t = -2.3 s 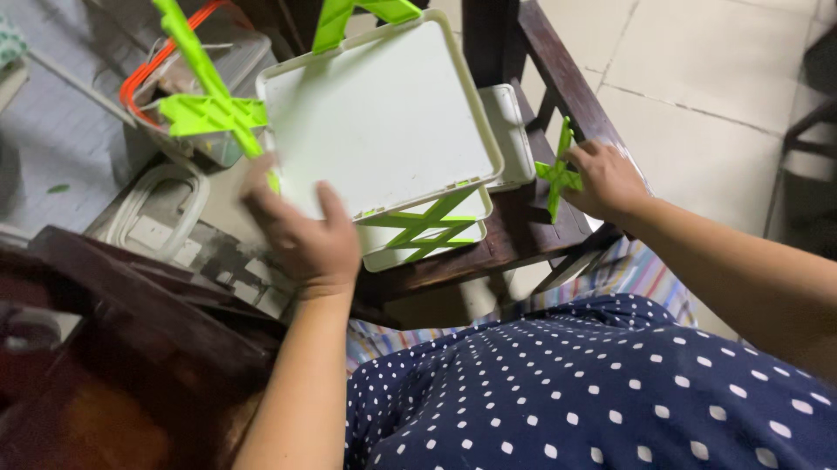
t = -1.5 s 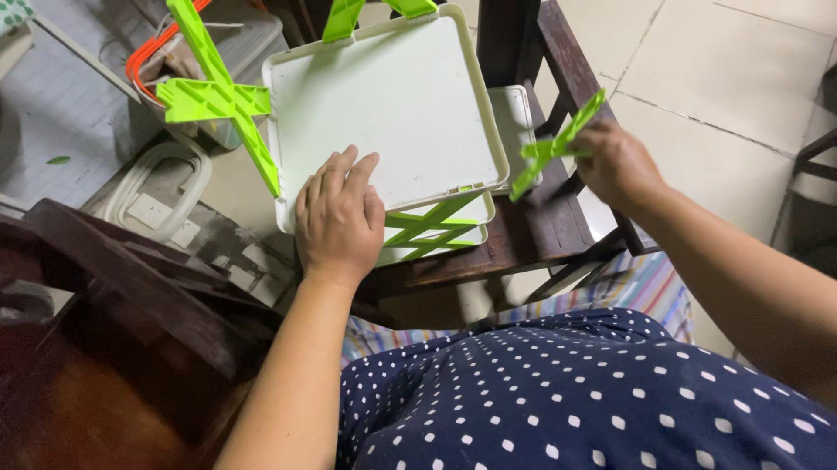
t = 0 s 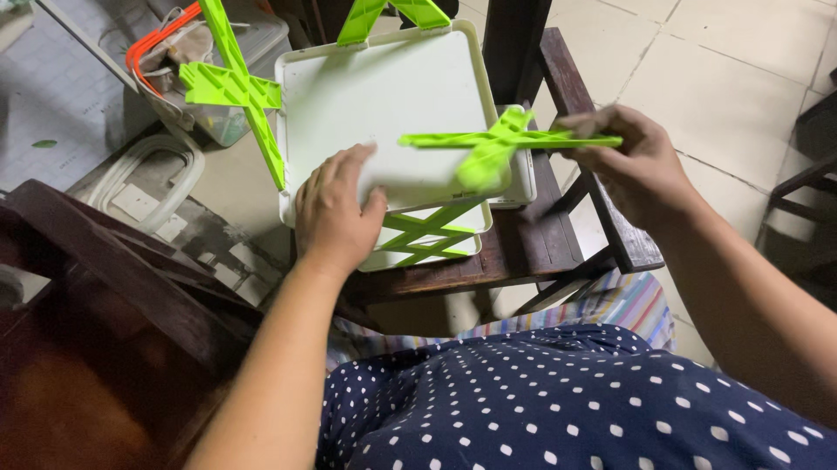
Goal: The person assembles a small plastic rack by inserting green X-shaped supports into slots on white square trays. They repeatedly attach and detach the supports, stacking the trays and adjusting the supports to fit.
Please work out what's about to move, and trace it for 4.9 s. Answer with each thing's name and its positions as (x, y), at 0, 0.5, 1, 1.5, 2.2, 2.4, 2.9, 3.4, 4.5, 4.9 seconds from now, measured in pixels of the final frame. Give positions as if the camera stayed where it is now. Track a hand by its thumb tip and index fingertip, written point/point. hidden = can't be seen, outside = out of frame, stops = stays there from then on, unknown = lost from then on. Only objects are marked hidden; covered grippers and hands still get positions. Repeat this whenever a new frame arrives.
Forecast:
green X-shaped support: (504, 140) (424, 141) (399, 129) (412, 154) (415, 149) (399, 153) (371, 142) (380, 162) (375, 164) (407, 95)
left hand: (376, 194)/(368, 148) (364, 182)/(379, 136) (334, 135)/(334, 128) (348, 190)/(362, 185) (345, 203)/(336, 177) (365, 202)/(364, 179) (352, 188)/(347, 180) (359, 194)/(359, 180) (361, 203)/(353, 196) (354, 163)/(261, 100)
right hand: (583, 149)/(582, 136) (477, 122)/(489, 95) (470, 89)/(494, 5) (482, 150)/(474, 139) (470, 105)/(453, 95) (447, 106)/(430, 99) (452, 170)/(442, 131) (455, 207)/(457, 189) (446, 210)/(454, 195) (486, 140)/(483, 131)

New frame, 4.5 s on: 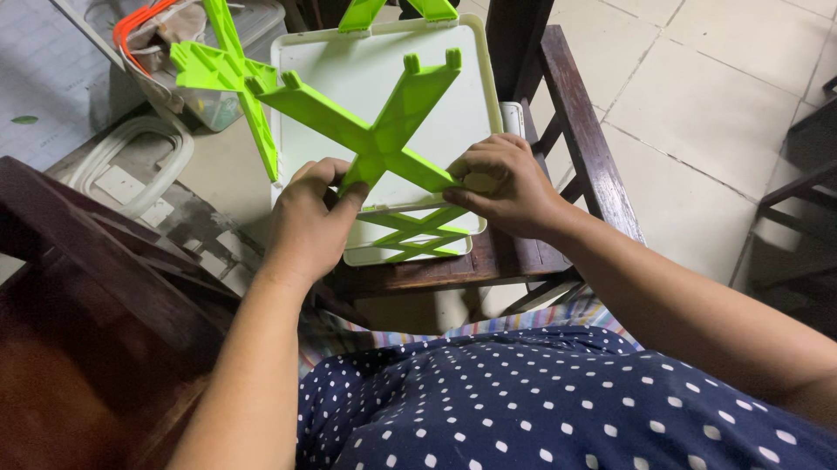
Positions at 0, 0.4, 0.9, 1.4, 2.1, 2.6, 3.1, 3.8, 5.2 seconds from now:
green X-shaped support: (379, 146) (417, 77) (398, 118) (372, 119) (408, 122) (366, 117) (354, 111) (394, 125) (422, 156)
left hand: (363, 186)/(354, 178) (361, 142)/(272, 66) (397, 114)/(389, 93) (336, 117)/(345, 113) (363, 189)/(369, 175) (359, 183)/(358, 174) (358, 178)/(358, 169) (371, 179)/(373, 168) (381, 195)/(380, 185)
right hand: (448, 198)/(456, 183) (494, 129)/(491, 120) (461, 94)/(460, 65) (431, 195)/(422, 175) (458, 178)/(443, 173) (495, 187)/(501, 149) (490, 204)/(493, 157) (487, 199)/(491, 152) (497, 187)/(482, 185)

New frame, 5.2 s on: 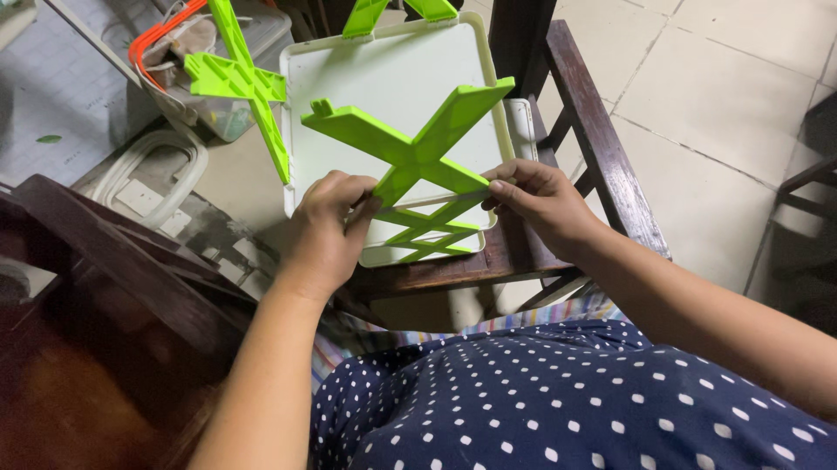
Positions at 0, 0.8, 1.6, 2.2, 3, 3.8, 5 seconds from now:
green X-shaped support: (417, 159) (410, 176) (414, 172) (426, 183) (439, 192) (436, 193) (436, 181)
left hand: (377, 202)/(376, 191) (432, 175)/(408, 196) (397, 161)/(398, 163) (433, 163)/(412, 190) (448, 182)/(429, 201) (405, 187)/(418, 202) (422, 154)/(411, 178)
right hand: (496, 185)/(481, 183) (493, 199)/(477, 195) (487, 196)/(475, 194) (420, 194)/(410, 166) (429, 215)/(430, 203) (418, 222)/(435, 205) (435, 170)/(449, 188)

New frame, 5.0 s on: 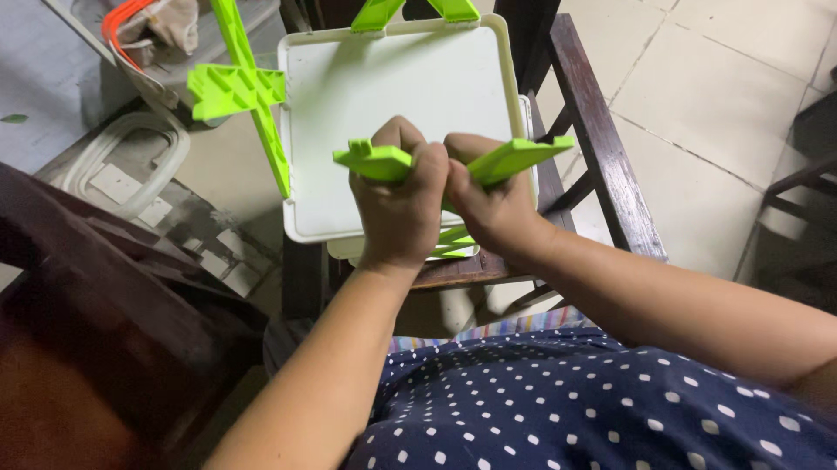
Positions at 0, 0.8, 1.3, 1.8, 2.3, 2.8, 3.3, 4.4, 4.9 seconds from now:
green X-shaped support: (447, 176) (441, 163) (440, 171) (447, 174) (448, 178) (448, 187) (432, 191) (440, 213) (422, 230)
white tray rack with green supports: (403, 127) (403, 127) (403, 127) (403, 127) (403, 127) (403, 127) (424, 128) (448, 132) (448, 141)
left hand: (436, 148)/(423, 173) (384, 164)/(392, 163) (229, 148)/(284, 164) (329, 159)/(370, 164) (460, 141)/(430, 178) (456, 159)/(429, 192) (426, 149)/(407, 190) (448, 196)/(428, 208) (467, 245)/(405, 231)
right hand: (445, 164)/(459, 183) (443, 135)/(463, 163) (438, 141)/(449, 171) (442, 150)/(452, 166) (435, 214)/(442, 192) (440, 224)/(443, 210) (482, 247)/(487, 207) (556, 197)/(561, 179) (544, 194)/(547, 199)

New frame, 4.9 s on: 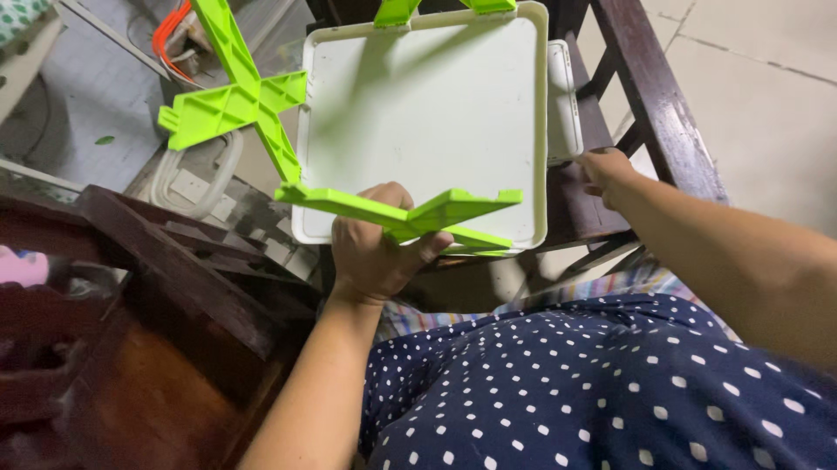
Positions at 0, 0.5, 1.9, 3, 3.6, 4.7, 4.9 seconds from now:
green X-shaped support: (412, 223) (409, 227) (413, 220) (438, 171) (472, 208) stops
white tray rack with green supports: (424, 131) (420, 137) (412, 120) (424, 113) (427, 121) stops
white square tray: (562, 102) (554, 102) (563, 68) outside outside outside outside
left hand: (458, 235)/(403, 224) (458, 241)/(396, 236) (451, 238)/(395, 228) (471, 184)/(444, 175) (388, 136)/(402, 146) outside outside
right hand: (574, 156)/(579, 161) (565, 143)/(571, 151) (591, 66)/(599, 56) (758, 21)/(754, 33) outside (491, 31)/(444, 35) (462, 92)/(433, 114)

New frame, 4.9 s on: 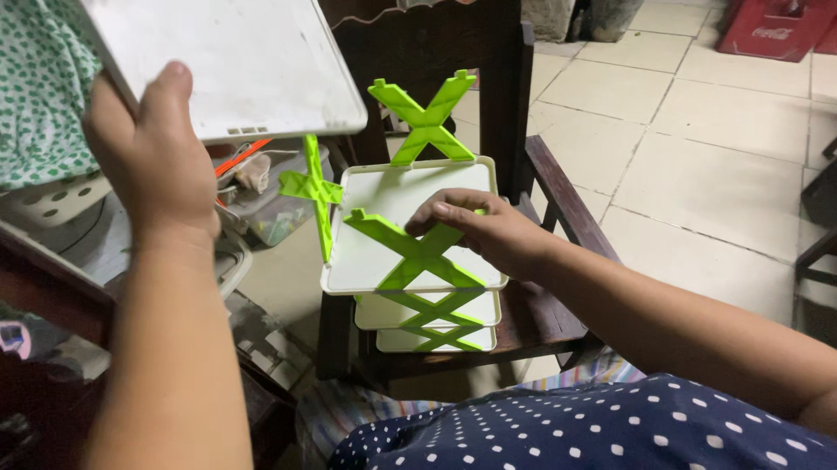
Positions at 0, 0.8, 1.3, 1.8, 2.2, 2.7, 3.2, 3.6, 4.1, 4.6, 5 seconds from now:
white square tray: (222, 50) (419, 78) (405, 131) (423, 205) (412, 221) (415, 229) (422, 225) (416, 239) (425, 242) stops
left hand: (177, 69)/(176, 58) (449, 156)/(452, 129) (325, 134)/(314, 111) (338, 251)/(349, 251) (337, 264)/(350, 273) (335, 265)/(347, 272) (343, 270)/(341, 273) (350, 307)/(333, 300) (347, 299)/(336, 301) (345, 298)/(335, 288) (358, 306)/(350, 302)
right hand: (438, 208)/(419, 222) (478, 72)/(430, 110) (526, 92)/(517, 103) (509, 207)/(504, 210) (498, 261)/(490, 256) (503, 310)/(493, 307) (510, 319)/(494, 314) (513, 319)/(489, 318) (510, 327)/(506, 333) (504, 328)/(496, 331) (519, 313)/(519, 315)

